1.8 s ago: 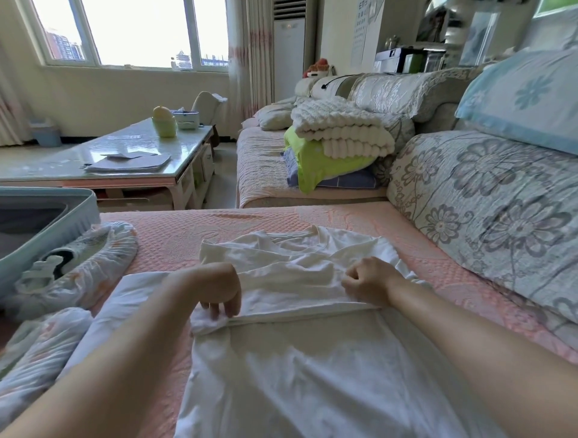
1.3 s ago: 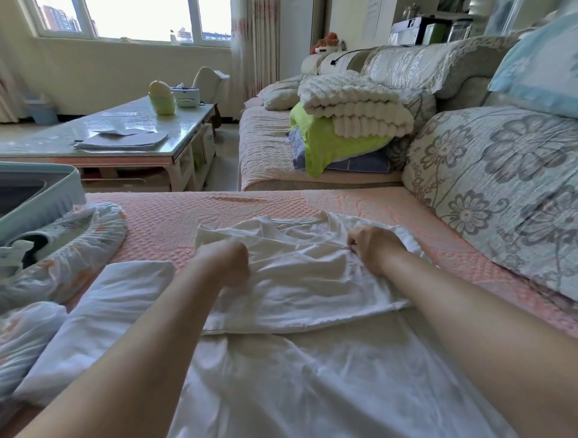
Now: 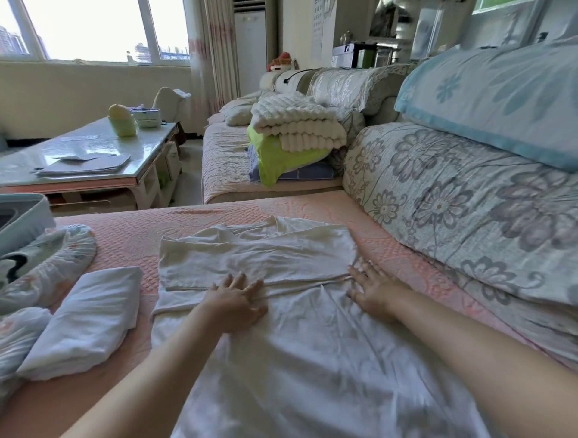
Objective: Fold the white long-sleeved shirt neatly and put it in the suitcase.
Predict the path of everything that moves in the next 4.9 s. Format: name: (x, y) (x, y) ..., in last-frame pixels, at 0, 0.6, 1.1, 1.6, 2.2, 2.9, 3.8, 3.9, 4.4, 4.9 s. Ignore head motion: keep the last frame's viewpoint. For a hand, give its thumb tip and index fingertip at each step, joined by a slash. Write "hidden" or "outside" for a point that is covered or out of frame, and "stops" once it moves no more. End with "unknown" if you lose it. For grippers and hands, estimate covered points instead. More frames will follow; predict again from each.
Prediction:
white long-sleeved shirt: (294, 325) (293, 389) (288, 405) (264, 330) (256, 335) (282, 267) (265, 253) (262, 254) (264, 250) (260, 299)
left hand: (268, 304)/(263, 274) (423, 432)/(406, 366) (454, 416)/(395, 372) (347, 355)/(321, 298) (288, 362)/(298, 343) (245, 228)/(244, 224) (197, 251)/(196, 231) (192, 253)/(188, 224) (202, 290)/(218, 280) (187, 374)/(202, 368)
right hand: (346, 288)/(350, 264) (453, 388)/(429, 343) (422, 360)/(384, 338) (372, 314)/(350, 272) (367, 324)/(377, 333) (345, 221)/(341, 222) (270, 233)/(264, 208) (272, 243)/(255, 209) (289, 293)/(262, 263) (297, 336)/(287, 341)

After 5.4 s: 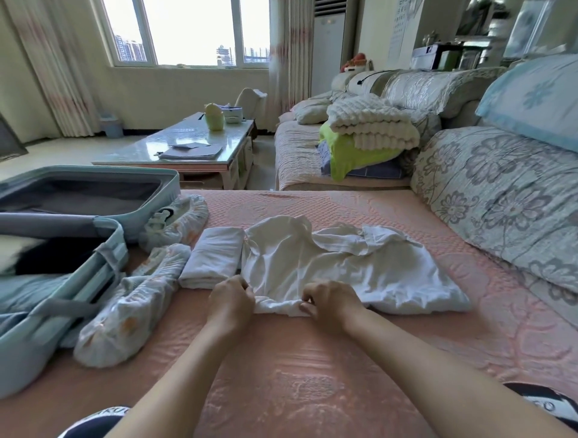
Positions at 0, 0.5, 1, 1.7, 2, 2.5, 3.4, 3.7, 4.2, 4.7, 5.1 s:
white long-sleeved shirt: (334, 269) (338, 274) (336, 274) (329, 278) (335, 277) (341, 279) (367, 318) (367, 317) (342, 313) (330, 307) (341, 309)
left hand: (250, 284)/(247, 289) (248, 288)/(238, 283) (271, 306)/(284, 281) (386, 328)/(388, 289) (393, 307)/(400, 305) (358, 312)/(362, 313) (358, 255)/(363, 255) (346, 246)/(360, 235) (285, 243)/(298, 234) (271, 226)/(271, 227) (281, 261)/(281, 249)
right hand: (298, 300)/(303, 296) (313, 316)/(307, 314) (329, 320)/(326, 323) (441, 285)/(435, 274) (468, 281)/(457, 277) (461, 315)/(457, 322) (427, 249)/(429, 257) (447, 247)/(444, 233) (361, 248)/(349, 242) (341, 234)/(340, 237) (319, 259)/(317, 246)

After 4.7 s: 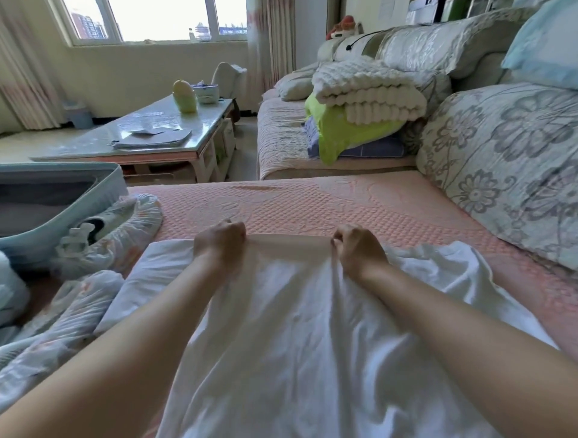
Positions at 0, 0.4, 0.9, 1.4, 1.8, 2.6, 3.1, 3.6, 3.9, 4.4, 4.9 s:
white long-sleeved shirt: (325, 343) (340, 349) (381, 358) (380, 399) (392, 421) (387, 394) (370, 388) (373, 375) (372, 366) (372, 362) (368, 367)
left hand: (239, 234)/(240, 234) (254, 285)/(254, 265) (204, 366)/(185, 362) (166, 437)/(173, 432) (178, 431)/outside outside (388, 401)/(403, 364) (471, 373)/(461, 356) (360, 279)/(361, 261) (355, 258)/(365, 241) (568, 388)/(549, 350)
right hand: (335, 239)/(334, 242) (306, 279)/(303, 258) (285, 385)/(282, 334) outside outside outside (572, 395)/outside outside/(552, 318) (460, 313)/(452, 277) (443, 299)/(451, 263) (521, 312)/(515, 289)

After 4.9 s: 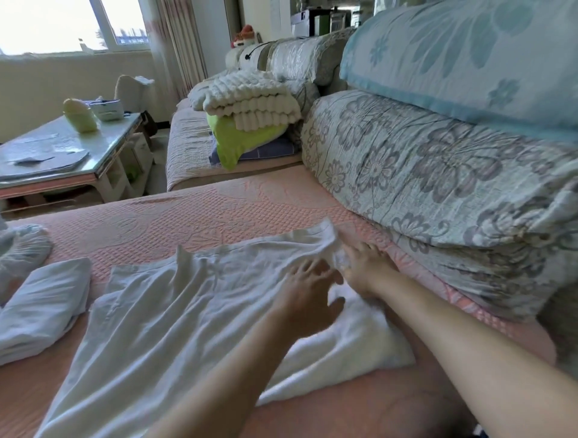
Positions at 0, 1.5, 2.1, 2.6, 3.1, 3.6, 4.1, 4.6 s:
white long-sleeved shirt: (235, 325) (185, 340) (174, 341) (169, 354) (199, 348) (231, 334) (228, 333) (243, 332)
left hand: (346, 299)/(343, 279) (201, 332)/(199, 326) (183, 415)/(183, 343) outside/(115, 403) (129, 360)/(165, 340) (199, 345)/(215, 322) (220, 366)/(230, 342) (215, 292)/(210, 261)
right hand: (341, 259)/(344, 244) (226, 314)/(233, 281) (200, 339)/(204, 308) (139, 433)/(169, 353) (210, 336)/(195, 291) (250, 324)/(251, 302) (260, 318)/(256, 316) (228, 249)/(238, 255)

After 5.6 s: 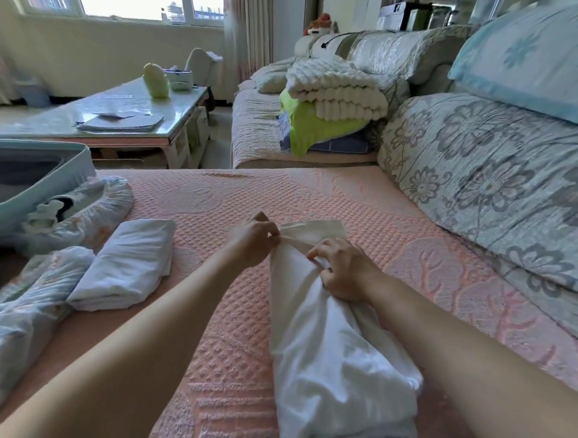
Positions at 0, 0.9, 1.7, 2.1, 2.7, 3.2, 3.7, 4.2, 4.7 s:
white long-sleeved shirt: (330, 330) (328, 332) (328, 340) (326, 311) (322, 272) (309, 273) (310, 274) (324, 294) (324, 278)
left hand: (279, 233)/(278, 234) (318, 311)/(310, 272) outside/(331, 361) (314, 366)/(320, 328) (327, 288)/(325, 266) (297, 270)/(301, 254) (296, 325)/(295, 258) (292, 281)/(275, 272) (323, 263)/(313, 237)
right hand: (324, 270)/(307, 256) (329, 307)/(326, 274) outside/(335, 351) (373, 349)/(358, 337) (340, 245)/(353, 234) (322, 283)/(323, 254) (334, 319)/(328, 258) (355, 289)/(348, 265) (328, 255)/(321, 236)

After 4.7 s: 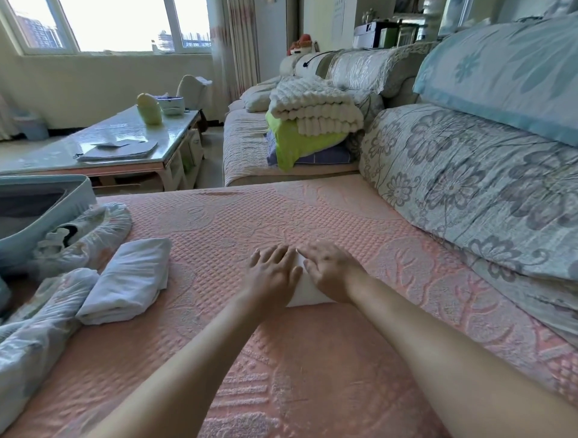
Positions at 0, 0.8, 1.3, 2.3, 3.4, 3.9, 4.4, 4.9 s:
white long-sleeved shirt: (304, 280) (252, 300) (228, 311) (81, 387) hidden hidden hidden hidden
gray fabric suitcase divider flap: (16, 223) (16, 223) (16, 223) (16, 223) (16, 223) outside outside outside
left hand: (301, 266)/(293, 245) (221, 287)/(239, 262) (228, 293)/(217, 264) (75, 336)/(87, 321) outside (0, 233)/(0, 213) outside outside
right hand: (306, 259)/(300, 243) (269, 294)/(295, 307) (232, 290)/(241, 262) (85, 344)/(109, 301) (13, 206)/(10, 208) (18, 236)/(37, 222) outside outside

